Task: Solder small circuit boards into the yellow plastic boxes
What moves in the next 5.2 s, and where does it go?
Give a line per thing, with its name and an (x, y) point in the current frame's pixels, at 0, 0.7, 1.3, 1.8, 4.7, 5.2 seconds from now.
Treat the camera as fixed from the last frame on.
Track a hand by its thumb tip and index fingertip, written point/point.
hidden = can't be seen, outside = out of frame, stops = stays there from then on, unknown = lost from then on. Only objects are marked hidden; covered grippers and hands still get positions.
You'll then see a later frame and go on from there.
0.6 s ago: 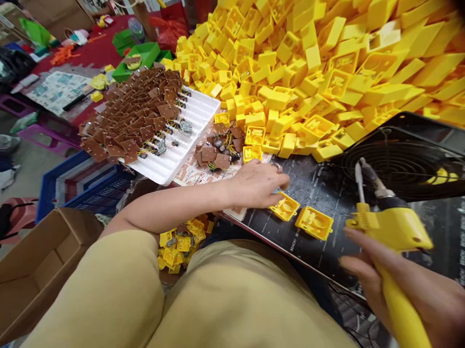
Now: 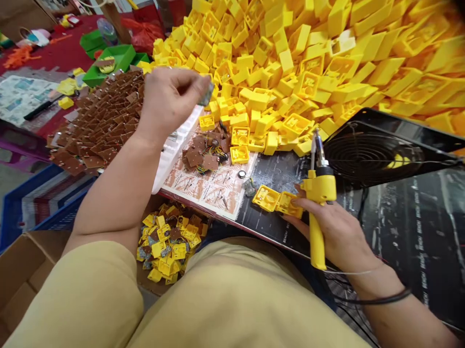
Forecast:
yellow soldering gun: (319, 188) (333, 194) (318, 192) hidden (412, 232) (355, 201)
yellow plastic box: (289, 204) (295, 210) (286, 208) (283, 216) stops
small wired circuit board: (206, 94) (248, 150) stops
left hand: (212, 69)/(193, 101) (258, 182)/(254, 175) (268, 193)/(266, 194) (269, 202)/(266, 206) (279, 188)/(268, 191) (265, 151)/(262, 143)
right hand: (290, 212)/(292, 201) (294, 221)/(300, 204) (286, 223)/(294, 207) unknown

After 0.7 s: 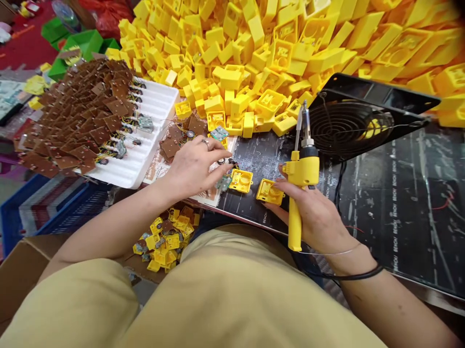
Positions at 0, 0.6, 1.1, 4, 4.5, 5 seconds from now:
yellow soldering gun: (304, 171) (288, 171) hidden (367, 200) (321, 175) (315, 145)
yellow plastic box: (270, 191) (260, 190) (258, 198) stops
yellow plastic box: hidden hidden hidden hidden (247, 129) (265, 165)
left hand: (232, 166)/(230, 160) (243, 177)/(243, 179) (247, 187)/(245, 190) (255, 171)/(246, 175) (241, 135)/(238, 127) (258, 126)/(270, 130)

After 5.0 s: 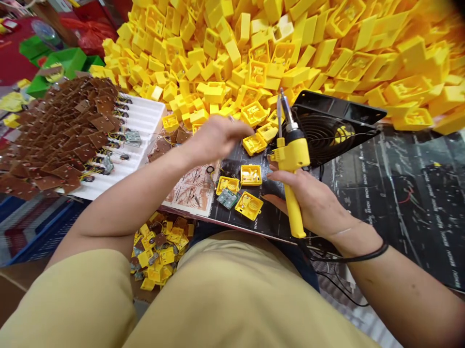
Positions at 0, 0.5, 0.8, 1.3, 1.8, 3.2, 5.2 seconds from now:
yellow soldering gun: (292, 155) (280, 144) (264, 148) (291, 164) hidden (317, 207) (302, 207)
yellow plastic box: (251, 175) (255, 179) (254, 177) (257, 184) stops
left hand: (241, 139)/(254, 141) (209, 152)/(211, 147) (212, 152)/(213, 153) (237, 168)/(237, 172) (243, 179)/(242, 183) (240, 173)/(251, 160) (249, 173)/(246, 176)
right hand: (268, 194)/(268, 179) (260, 181)/(261, 167) (256, 186)/(251, 172) (264, 197)/(267, 184) unknown

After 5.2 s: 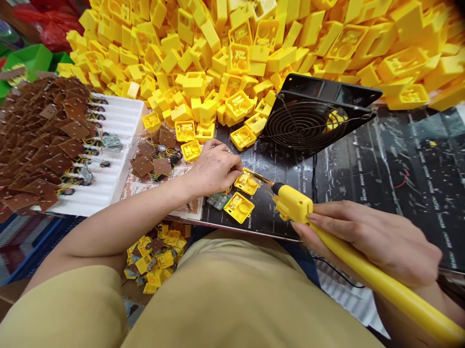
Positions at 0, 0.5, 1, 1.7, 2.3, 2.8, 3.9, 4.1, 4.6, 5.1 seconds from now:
yellow soldering gun: (294, 205) (298, 189) (304, 168) (261, 156) (231, 170) (273, 175) (249, 168) (249, 164) (253, 164) (246, 166)
yellow plastic box: (238, 207) (245, 224) hidden hidden hidden hidden hidden hidden hidden hidden
yellow plastic box: (247, 182) (250, 191) hidden hidden hidden hidden hidden hidden hidden hidden
yellow plastic box: (243, 137) (243, 137) (243, 137) (255, 188) (264, 197) (271, 204) hidden hidden hidden (270, 203)
yellow plastic box: (191, 150) (191, 150) (191, 150) (191, 150) (227, 188) (254, 195) (244, 197) (243, 194) (247, 199) (248, 198)
yellow plastic box: (185, 130) (185, 130) (185, 130) (188, 161) (191, 192) (225, 189) (228, 198) (230, 190) (231, 194) (234, 194)
small wired circuit board: hidden hidden hidden hidden hidden hidden hidden (139, 95) (195, 199) hidden
left hand: (239, 171)/(236, 174) (232, 233)/(251, 206) (181, 211)/(183, 209) (192, 142)/(198, 137) (192, 198)/(208, 181) (223, 208)/(227, 167) unknown

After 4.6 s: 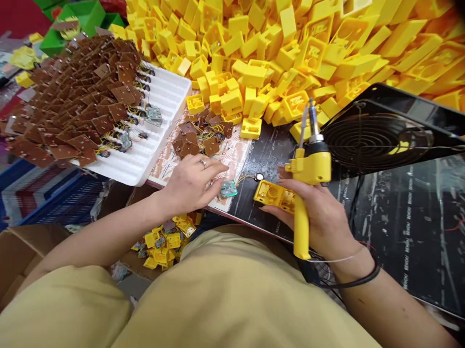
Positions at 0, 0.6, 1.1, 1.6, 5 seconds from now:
yellow soldering gun: (311, 167) (298, 168) (350, 198) (365, 237) hidden
left hand: (223, 181)/(227, 175) (239, 176)/(235, 177) (246, 185)/(247, 186) (249, 183)/(246, 184) (252, 187)/(252, 186)
right hand: (269, 204)/(279, 184) (269, 204)/(272, 185) (302, 218)/(311, 216) (377, 260)/(400, 225) unknown

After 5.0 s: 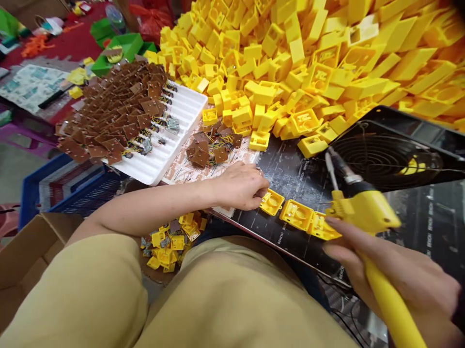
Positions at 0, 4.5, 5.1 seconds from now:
yellow soldering gun: hidden (350, 256) (366, 258)
left hand: (257, 196)/(257, 195) (275, 194)/(273, 193) (275, 193)/(274, 195)

